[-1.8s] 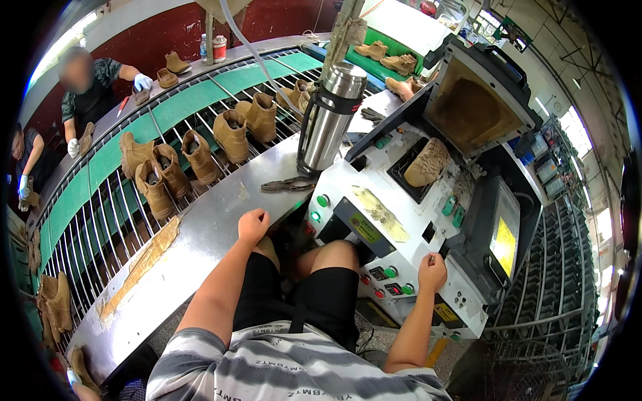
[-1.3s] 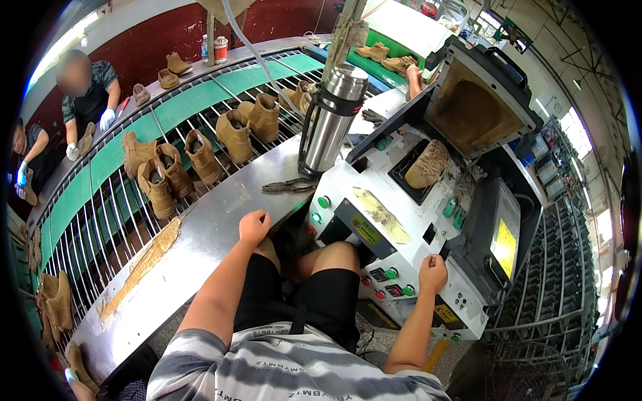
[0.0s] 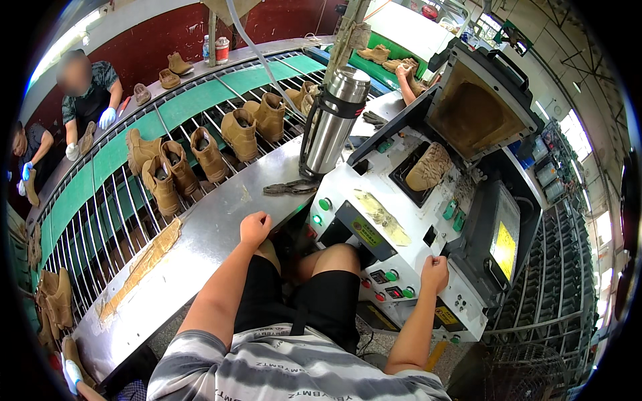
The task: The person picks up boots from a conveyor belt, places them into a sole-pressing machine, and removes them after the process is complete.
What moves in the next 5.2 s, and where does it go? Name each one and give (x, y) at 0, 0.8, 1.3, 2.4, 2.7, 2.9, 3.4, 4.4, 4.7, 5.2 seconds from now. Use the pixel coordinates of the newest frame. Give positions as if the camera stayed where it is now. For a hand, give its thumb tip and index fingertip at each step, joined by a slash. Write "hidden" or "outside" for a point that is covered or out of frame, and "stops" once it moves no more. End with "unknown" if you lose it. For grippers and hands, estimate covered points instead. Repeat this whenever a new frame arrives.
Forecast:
tan suede boot: (428, 166) (428, 166) (428, 166) (446, 160) (338, 183) (218, 227) (123, 205) (135, 190) (147, 197) (147, 197)
tan suede boot: (142, 151) (142, 151) (142, 151) (142, 151) (142, 151) (142, 151) (142, 151) (142, 151) (142, 151) (150, 124)
left hand: (268, 216)/(266, 219) (269, 216)/(266, 220) (270, 215)/(267, 219) (279, 207)/(278, 208) (297, 214)/(316, 198) (201, 256)/(211, 237) (127, 209)/(121, 208) (153, 205)/(137, 206) (147, 138)/(139, 143) (152, 139)/(151, 145)
right hand: (432, 257)/(434, 262) (433, 257)/(435, 264) (432, 258)/(434, 263) (465, 168)/(477, 158) (355, 252)/(366, 219) (353, 271)/(351, 258) (329, 303)/(329, 297) (247, 214)/(247, 213) stops

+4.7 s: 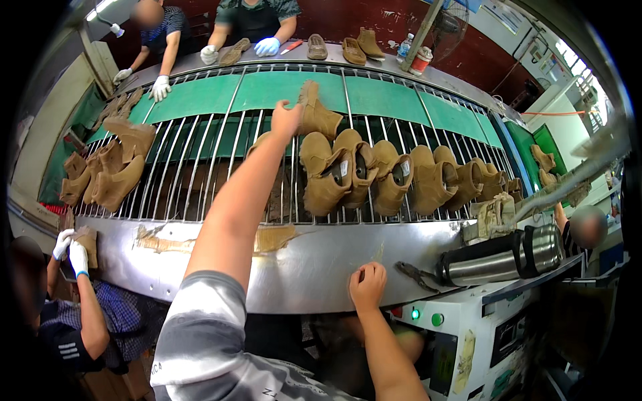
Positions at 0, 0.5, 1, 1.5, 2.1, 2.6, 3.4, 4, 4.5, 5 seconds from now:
tan suede boot: (317, 113) (317, 111) (315, 139) (386, 364) (412, 389) (435, 381) (521, 330) (521, 326) (522, 331) (521, 326)
left hand: (302, 109)/(288, 106) (305, 108)/(299, 112) (272, 133)/(284, 126) (348, 376)/(375, 365) (364, 388)/(371, 377) (395, 392)/(413, 382) (369, 285)/(360, 287) (369, 284)/(361, 285) (377, 287)/(376, 279) (416, 314)/(419, 314)
right hand: (360, 272)/(364, 270) (357, 276)/(361, 273) (356, 271)/(360, 267) (413, 352)/(389, 332) (422, 400)/(437, 368) (439, 400)/(465, 369) (541, 324)/(551, 335) (520, 323)/(532, 330) (516, 346)/(527, 344) outside

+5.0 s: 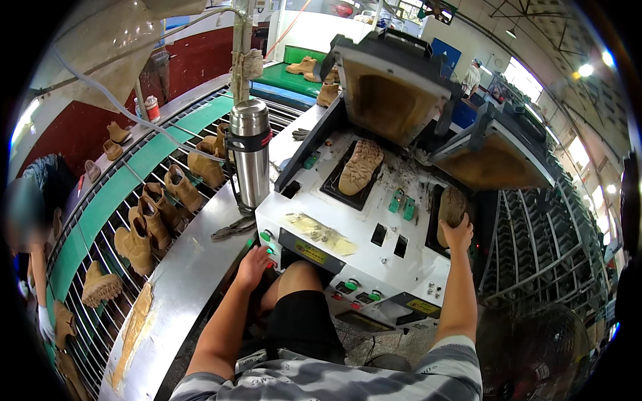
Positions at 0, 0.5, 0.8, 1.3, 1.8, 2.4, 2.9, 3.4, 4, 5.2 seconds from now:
tan suede boot: (451, 214) (455, 214) (482, 250) (281, 263) (175, 298) (186, 296) (164, 276) (107, 276) (111, 272) (124, 267)
tan suede boot: (100, 286) (100, 286) (100, 286) (100, 286) (100, 286) (105, 275) (102, 302) (120, 345) (124, 344) (310, 336)
left hand: (256, 247)/(267, 246) (219, 310)/(224, 310) (243, 311)/(247, 312) (237, 312)/(244, 280) (196, 328)/(182, 309) (110, 272)/(114, 290) (102, 318)/(109, 305) (131, 368)/(129, 346) (130, 365)/(130, 343) (292, 275)/(296, 278)
right hand: (443, 225)/(468, 213) (459, 214)/(484, 207) (457, 260)/(483, 264) (300, 301)/(301, 266) (195, 336)/(192, 305) (206, 329)/(205, 300) (183, 289)/(185, 271) (121, 295)/(121, 273) (128, 292)/(129, 271) (338, 336)/(315, 334)

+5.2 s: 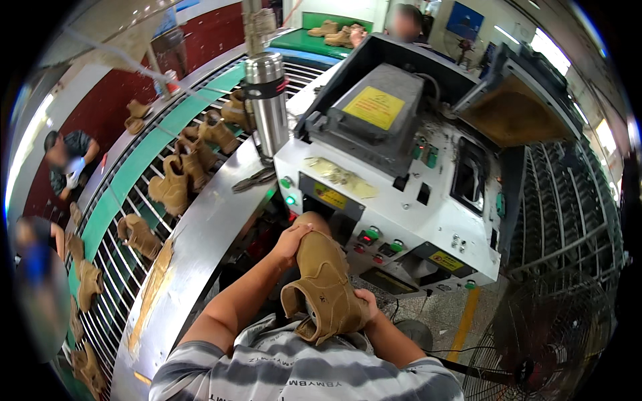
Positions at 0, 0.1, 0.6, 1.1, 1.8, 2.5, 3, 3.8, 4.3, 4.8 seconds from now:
tan suede boot: hidden hidden hidden hidden (380, 115) (380, 115) (390, 118) (266, 161) (119, 276) (129, 255)
tan suede boot: (325, 288) (345, 280) (497, 167) (476, 166) (474, 175) stops
left hand: (309, 224)/(313, 228) (323, 218)/(331, 224) (344, 257)/(347, 257) (346, 255)/(348, 254) (377, 273)/(377, 273) (248, 238)/(250, 237) (215, 261)/(218, 260) (203, 254)/(201, 223) (117, 287)/(117, 284) (131, 269)/(124, 262)
right hand: (356, 292)/(333, 289) (377, 293)/(353, 285) (503, 175)/(519, 164) (475, 166)/(491, 160) (479, 289)/(475, 294) (381, 184)/(371, 180) (384, 107)/(403, 100) (258, 209)/(261, 183) (204, 272)/(201, 267) (189, 275)/(185, 270)

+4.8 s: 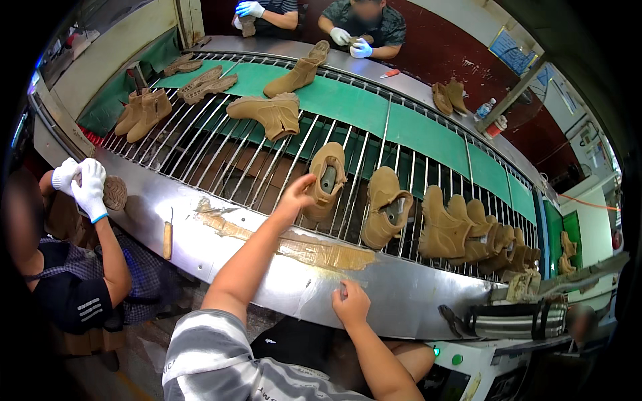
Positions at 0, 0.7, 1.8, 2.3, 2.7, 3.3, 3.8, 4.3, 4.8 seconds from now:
tan suede boot: (267, 113) (265, 114) outside (515, 394) (511, 387) (512, 397) (512, 397) hidden hidden
left hand: (312, 198)/(313, 176) (259, 119)/(266, 122) (389, 379)/(373, 376) (363, 313)/(350, 316) (360, 313)/(347, 316) (421, 336)/(423, 325) (432, 310)/(428, 316) (416, 303)/(410, 302) (415, 305)/(410, 303)
right hand: (340, 290)/(344, 283) (334, 292)/(337, 287) outside (526, 392)/outside (516, 381)/(515, 389) outside stops

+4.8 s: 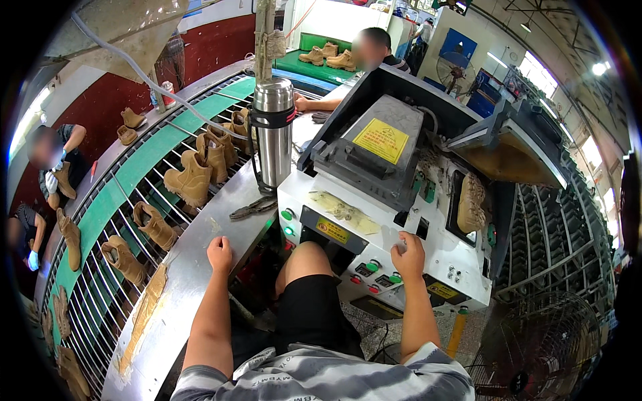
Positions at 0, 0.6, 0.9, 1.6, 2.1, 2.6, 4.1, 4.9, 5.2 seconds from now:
tan suede boot: (470, 203) (470, 203) (470, 203) (470, 203) (476, 202) (488, 218) (107, 279) (111, 280) (101, 268)
left hand: (224, 238)/(225, 241) (223, 239)/(224, 243) (222, 239)/(223, 244) (222, 241)/(222, 246) (220, 260)/(224, 267) (221, 261)/(224, 264) (122, 287)/(113, 292) (117, 287)/(113, 295) (112, 269)/(104, 272)
right hand: (397, 246)/(401, 233) (396, 247)/(401, 230) (395, 247)/(400, 232) (399, 246)/(401, 236) (468, 207)/(485, 194) (462, 237)/(488, 234) (297, 297)/(304, 298) (307, 295)/(312, 299) (301, 293)/(305, 297)

